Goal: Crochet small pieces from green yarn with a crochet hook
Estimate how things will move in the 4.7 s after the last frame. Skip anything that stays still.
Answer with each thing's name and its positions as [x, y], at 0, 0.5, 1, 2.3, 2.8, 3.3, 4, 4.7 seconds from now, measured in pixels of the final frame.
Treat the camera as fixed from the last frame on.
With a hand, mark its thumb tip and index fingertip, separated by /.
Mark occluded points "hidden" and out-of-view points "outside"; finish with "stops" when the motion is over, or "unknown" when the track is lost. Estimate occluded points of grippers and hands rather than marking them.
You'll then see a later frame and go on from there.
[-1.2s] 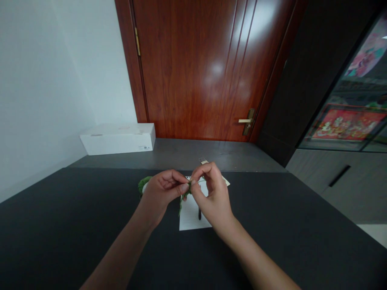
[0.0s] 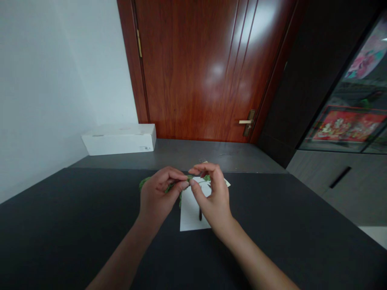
right hand: [194, 182]/[196, 171] [192, 183]/[194, 173] [191, 184]/[195, 172] [190, 179]/[192, 180] [189, 178]/[190, 180] [190, 177]/[193, 180] [192, 175]/[191, 174] [201, 169]/[203, 186]

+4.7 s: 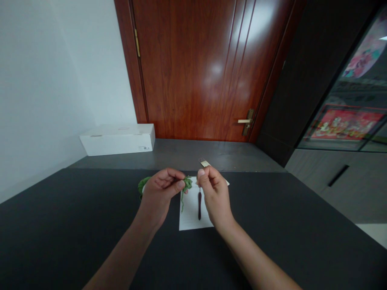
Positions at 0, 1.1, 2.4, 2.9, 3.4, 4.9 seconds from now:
right hand: [200, 169]/[202, 186] [192, 174]/[187, 180] [186, 180]/[190, 181] [185, 179]/[191, 182] [191, 173]/[194, 178] [192, 178]/[198, 170]

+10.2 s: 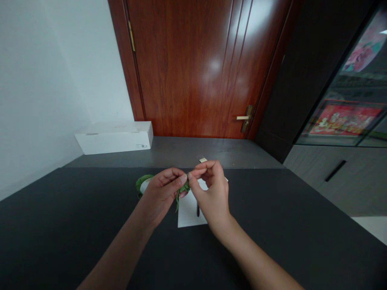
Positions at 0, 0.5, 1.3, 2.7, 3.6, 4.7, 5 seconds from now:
right hand: [191, 176]/[198, 170] [190, 173]/[196, 165] [188, 173]/[184, 172] [190, 176]/[190, 179] stops

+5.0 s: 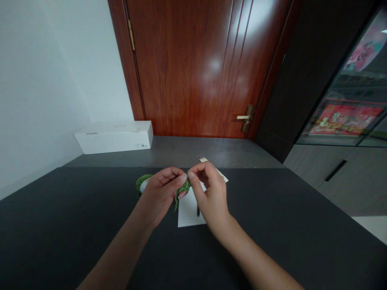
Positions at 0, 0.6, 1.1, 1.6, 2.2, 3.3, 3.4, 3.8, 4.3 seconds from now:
small green crocheted piece: [184, 186] [182, 188] [183, 185] [186, 182] [186, 178] [185, 180] [185, 180] [189, 174] [184, 172]
left hand: [189, 177]/[186, 181] [193, 183]/[189, 183] [188, 179]/[185, 179] [187, 176]/[184, 178] [183, 174]/[182, 160] [175, 171]/[178, 174] [173, 169]/[176, 172] [174, 166]/[174, 168] [187, 176]/[183, 173]
right hand: [191, 174]/[190, 178] [193, 179]/[193, 183] [186, 180]/[189, 169] [195, 167]/[194, 159] [183, 178]/[187, 176] [181, 183]/[186, 180] [181, 183]/[186, 180] [187, 173]/[194, 173] [185, 174]/[189, 171]

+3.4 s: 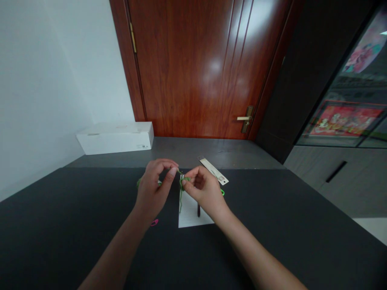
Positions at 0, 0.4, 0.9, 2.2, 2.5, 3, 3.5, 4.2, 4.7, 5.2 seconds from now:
small green crocheted piece: [185, 180] [190, 174] [184, 172] [185, 185] [186, 186] [191, 191] [187, 184] [185, 180] [186, 175] [182, 175]
thin metal yarn needle: hidden hidden hidden [189, 170] [190, 176] [208, 170] [199, 166] [197, 167] hidden hidden
left hand: [174, 169]/[176, 172] [174, 167]/[174, 168] [188, 176]/[184, 173] [190, 181]/[186, 176] [191, 185]/[186, 180] [196, 193]/[190, 186] [189, 183]/[187, 179] [192, 186]/[186, 175] [188, 179]/[185, 173] [184, 179]/[179, 171]
right hand: [181, 183]/[186, 180] [187, 174]/[194, 173] [185, 175]/[190, 171] [185, 175]/[188, 176] [189, 171]/[194, 177] [206, 160]/[212, 166] [194, 171]/[196, 170] [189, 173]/[193, 178] [188, 176]/[193, 184] [181, 177]/[188, 180]

